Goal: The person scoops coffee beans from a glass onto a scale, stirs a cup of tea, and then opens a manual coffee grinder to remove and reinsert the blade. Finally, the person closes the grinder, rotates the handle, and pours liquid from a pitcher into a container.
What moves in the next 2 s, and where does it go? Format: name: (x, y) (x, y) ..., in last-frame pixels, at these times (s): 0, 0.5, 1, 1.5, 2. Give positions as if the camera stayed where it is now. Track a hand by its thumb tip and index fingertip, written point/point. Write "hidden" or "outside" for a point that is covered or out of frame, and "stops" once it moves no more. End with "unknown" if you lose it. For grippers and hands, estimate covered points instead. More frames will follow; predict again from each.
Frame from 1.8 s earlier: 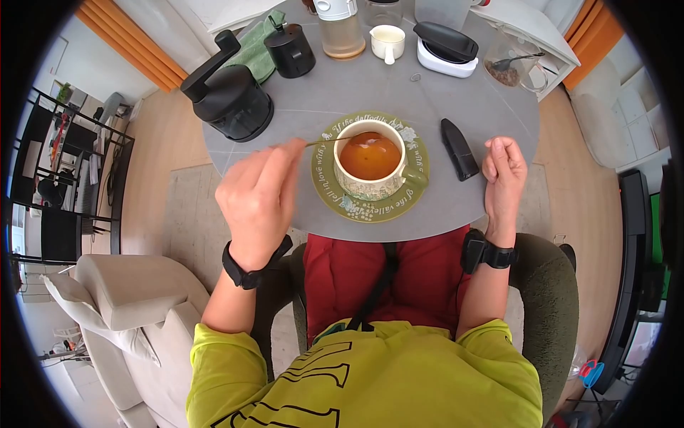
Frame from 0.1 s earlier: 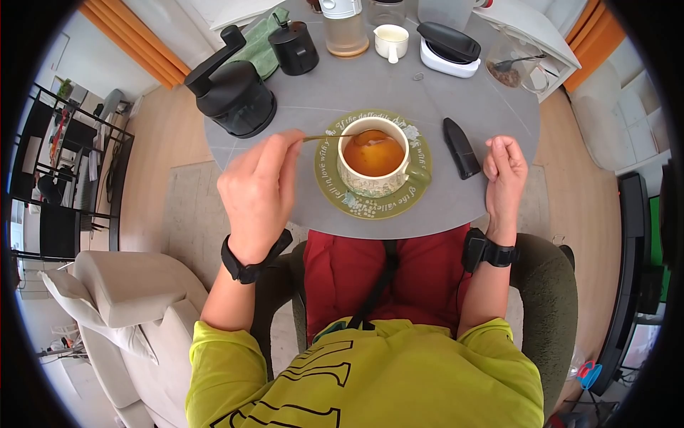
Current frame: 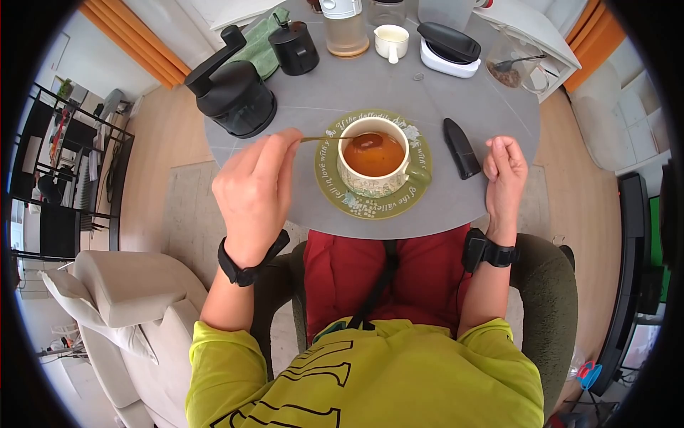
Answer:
gold spoon: (329, 138) (345, 154) (331, 156) (336, 139) (342, 159)
left hand: (287, 144)/(291, 137) (307, 156)/(309, 148) (290, 153)/(293, 145) (298, 147)/(302, 142) (301, 156)/(303, 151)

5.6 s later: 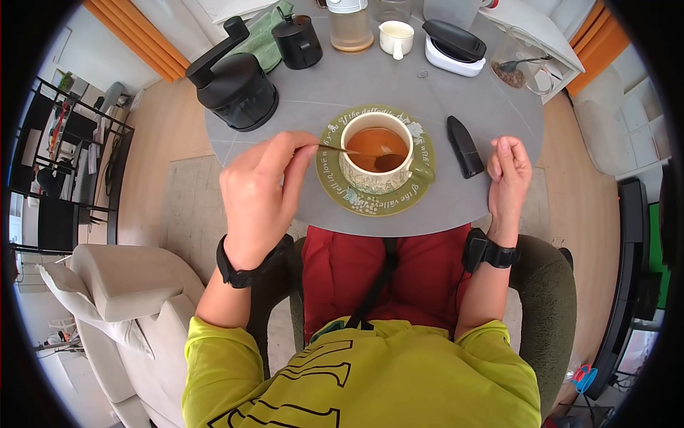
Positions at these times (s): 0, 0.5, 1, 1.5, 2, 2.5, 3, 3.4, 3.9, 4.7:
gold spoon: (346, 151) (331, 136) (345, 150) (326, 127) (324, 148) (323, 151) (313, 163) (317, 169) (300, 140) (288, 141)
left hand: (307, 152)/(307, 145) (294, 144)/(298, 137) (306, 152)/(307, 146) (269, 135)/(271, 130) (274, 166)/(274, 164) (274, 167)/(273, 165) (276, 171)/(272, 171) (276, 175)/(275, 175) (244, 167)/(249, 167) (240, 169)/(244, 171)

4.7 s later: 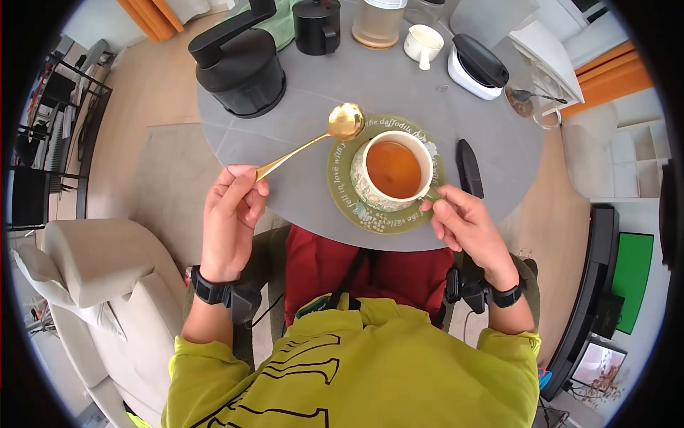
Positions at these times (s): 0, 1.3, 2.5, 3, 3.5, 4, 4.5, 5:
floral teacup with green handle: (393, 170) (438, 183) (450, 175) (460, 167) (470, 174) (475, 186) (475, 177) (461, 167)
right hand: (435, 200)/(425, 210) (518, 198)/(506, 230) (546, 186)/(512, 214) (552, 183)/(518, 212) (565, 197)/(524, 221) (576, 227)/(527, 228) (574, 214)/(528, 222) (562, 188)/(519, 212)

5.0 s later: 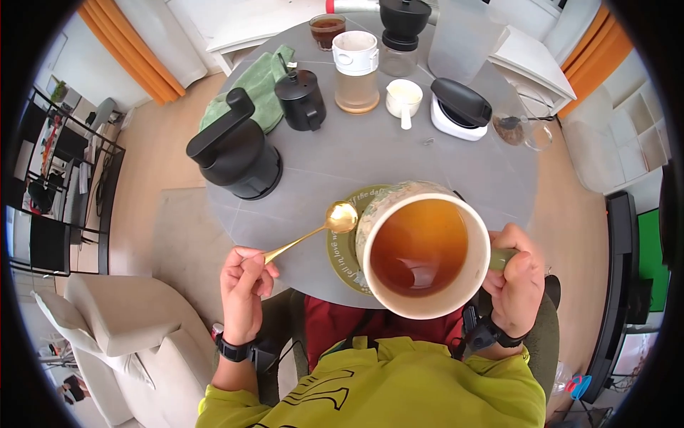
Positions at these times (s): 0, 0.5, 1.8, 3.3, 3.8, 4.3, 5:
floral teacup with green handle: (423, 250) (406, 267) (420, 262) (418, 284) (419, 278) (420, 274) (409, 232)
right hand: (524, 255)/(493, 272) (507, 270)/(483, 280) (528, 272)/(491, 279) (544, 315)/(491, 293) (538, 314)/(491, 289) (531, 301)/(491, 287) (479, 229)/(470, 259)

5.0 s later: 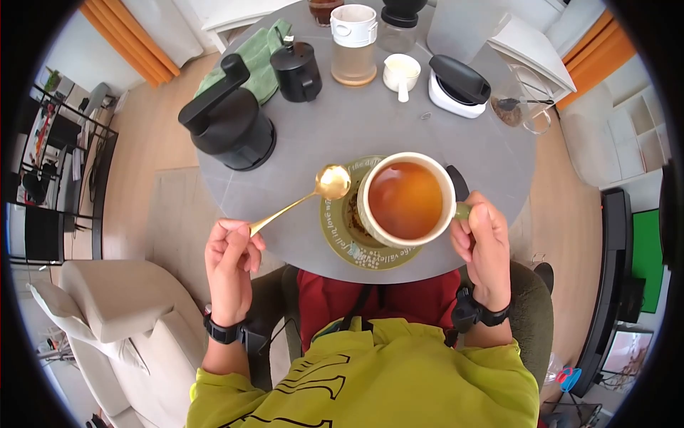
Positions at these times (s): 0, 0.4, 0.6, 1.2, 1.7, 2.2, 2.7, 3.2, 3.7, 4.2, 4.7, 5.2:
gold spoon: (298, 201) (297, 203) (295, 202) (297, 203) (302, 206) (303, 203) (353, 175) (353, 176) (339, 126) stops
floral teacup with green handle: (406, 200) (383, 203) (379, 204) (375, 210) (378, 210) stops
left hand: (239, 225)/(246, 228) (238, 227)/(244, 228) (238, 227)/(244, 227) (238, 227)/(246, 229) (241, 230)/(247, 230) (245, 235)/(248, 232) (309, 194)/(307, 194) (322, 199)/(316, 198) (309, 238)/(307, 244) (326, 300)/(311, 322) (353, 337)/(337, 356) (361, 360)/(341, 372)
right hand: (479, 199)/(469, 231) (445, 200)/(442, 230) (440, 202)/(436, 231) (433, 207)/(428, 234) (426, 212)/(419, 222) (442, 207)/(439, 205) (453, 223)/(446, 223) (451, 223)/(444, 223) (451, 222)/(445, 222) (446, 217)/(442, 217) (417, 249)/(411, 235) (412, 226)/(408, 219)

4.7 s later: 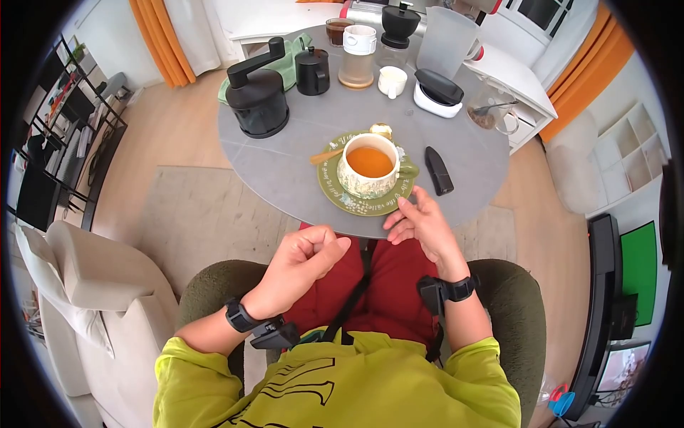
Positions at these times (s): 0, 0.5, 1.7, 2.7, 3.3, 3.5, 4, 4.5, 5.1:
gold spoon: (351, 146) (351, 146) (351, 146) (351, 146) (351, 146) (351, 146) (351, 146) (351, 146) (352, 108)
floral teacup with green handle: (369, 166) (369, 166) (369, 166) (369, 166) (369, 166) (369, 166) (369, 166) (369, 166) (368, 123)
green saucer with white lettering: (367, 173) (367, 173) (367, 173) (367, 173) (367, 173) (367, 173) (367, 173) (359, 128) (358, 131)
left hand: (344, 241)/(326, 263) (350, 260)/(329, 281) (326, 236)/(307, 260) (332, 241)/(335, 226) (325, 232)/(324, 225) (334, 245)/(330, 239) (307, 190)/(312, 177) (326, 133)/(315, 128) (328, 139)/(316, 127)
right hand: (401, 196)/(396, 192) (397, 182)/(394, 180) (391, 147)/(385, 153) (284, 275)/(312, 218) (277, 258)/(296, 213) (291, 263)/(304, 220) (416, 173)/(406, 170) (431, 174)/(421, 177) (433, 173)/(424, 174)

